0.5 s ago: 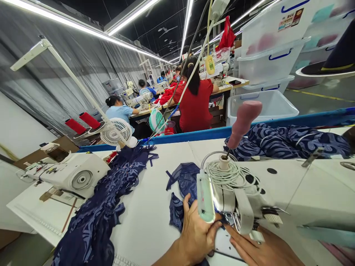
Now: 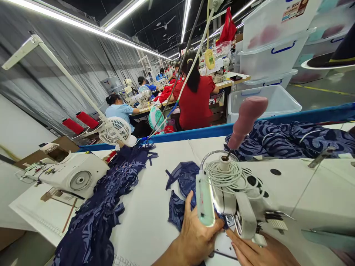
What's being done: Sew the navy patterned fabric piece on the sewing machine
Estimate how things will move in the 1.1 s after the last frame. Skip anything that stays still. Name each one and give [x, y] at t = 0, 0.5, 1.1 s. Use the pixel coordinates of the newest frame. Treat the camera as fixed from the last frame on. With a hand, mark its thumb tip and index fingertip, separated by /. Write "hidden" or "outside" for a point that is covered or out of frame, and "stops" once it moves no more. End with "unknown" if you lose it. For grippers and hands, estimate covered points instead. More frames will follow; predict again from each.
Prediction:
left hand: [215, 226]/[225, 225] [217, 224]/[222, 224] [218, 221]/[219, 219]

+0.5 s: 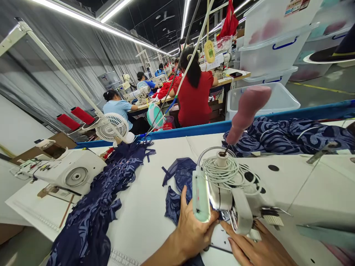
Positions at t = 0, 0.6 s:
right hand: [247, 244]/[230, 240] [243, 236]/[229, 236]

